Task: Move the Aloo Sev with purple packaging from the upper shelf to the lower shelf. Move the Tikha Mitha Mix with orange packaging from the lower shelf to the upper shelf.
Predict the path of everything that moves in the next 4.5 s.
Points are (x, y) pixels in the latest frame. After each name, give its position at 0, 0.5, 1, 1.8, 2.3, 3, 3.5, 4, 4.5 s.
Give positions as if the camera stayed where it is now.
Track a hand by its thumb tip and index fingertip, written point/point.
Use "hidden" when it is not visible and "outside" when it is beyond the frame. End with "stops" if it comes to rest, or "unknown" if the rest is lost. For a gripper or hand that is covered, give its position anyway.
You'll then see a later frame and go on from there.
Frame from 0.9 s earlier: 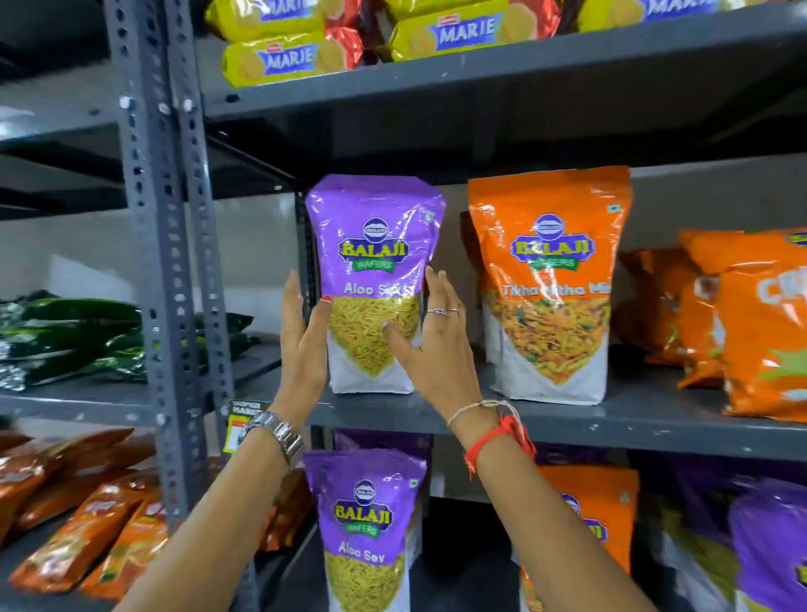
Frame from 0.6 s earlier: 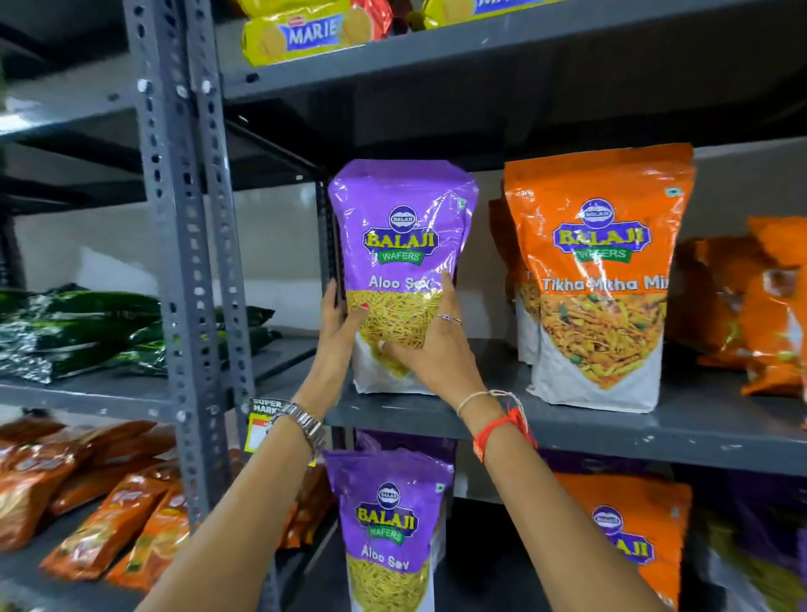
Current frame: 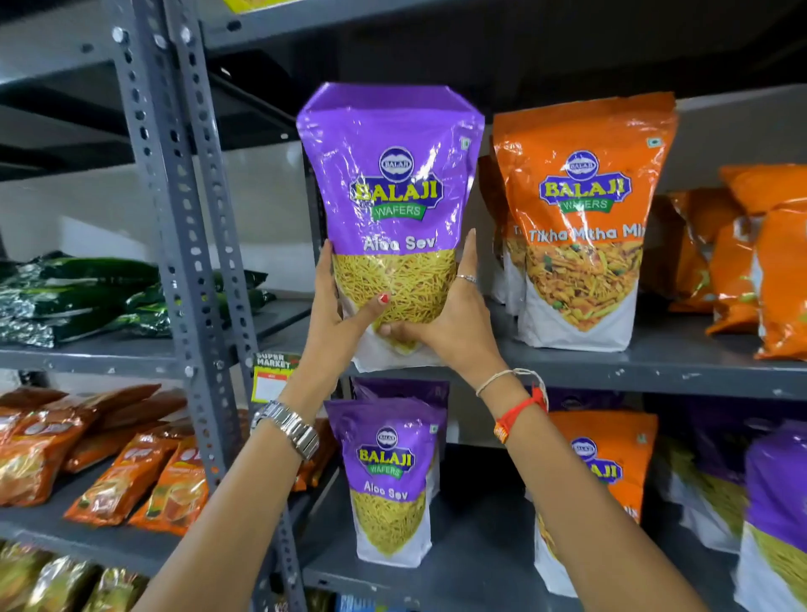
purple Balaji Aloo Sev packet: (393, 227) (423, 433) (449, 502) (464, 491) stops
orange Balaji Tikha Mitha Mix packet: (603, 486) (603, 486) (603, 486) (603, 486) (580, 487) (583, 472) (489, 259) (399, 204) (386, 235)
left hand: (388, 300)/(334, 243) (429, 568)/(384, 478) (456, 595)/(406, 536) (482, 569)/(452, 530) (569, 553)/(546, 515) (572, 581)/(550, 539) (461, 347)/(454, 320) (378, 261)/(372, 254) (361, 289)/(359, 279)
right hand: (376, 328)/(469, 230) (429, 583)/(480, 442) (451, 607)/(484, 513) (540, 552)/(558, 529) (586, 575)/(618, 525) (593, 607)/(636, 538) (489, 377)/(541, 322) (400, 278)/(442, 252) (378, 303)/(425, 277)

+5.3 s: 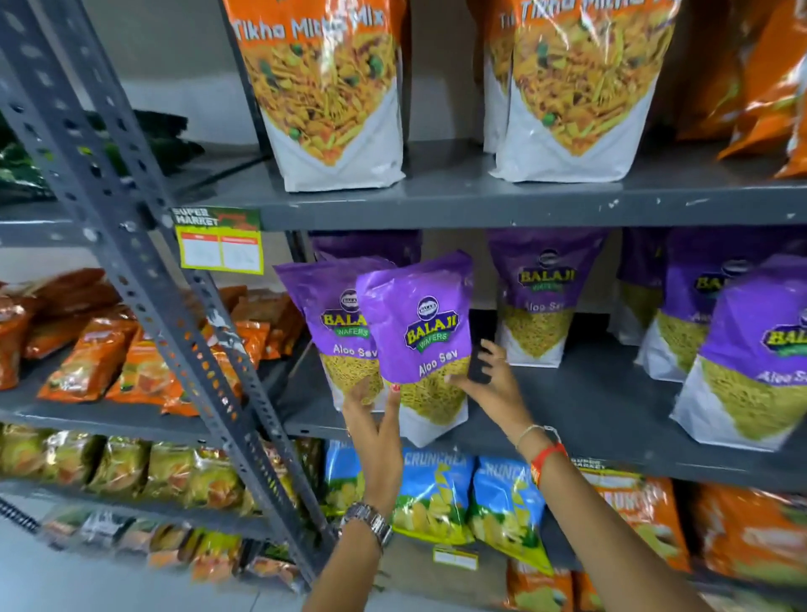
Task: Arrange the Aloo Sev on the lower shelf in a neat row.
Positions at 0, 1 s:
purple Balaji Aloo Sev packet: (422, 347) (498, 326)
left hand: (397, 390)/(377, 376) (478, 375)/(455, 354)
right hand: (446, 381)/(477, 345) (493, 379)/(520, 357)

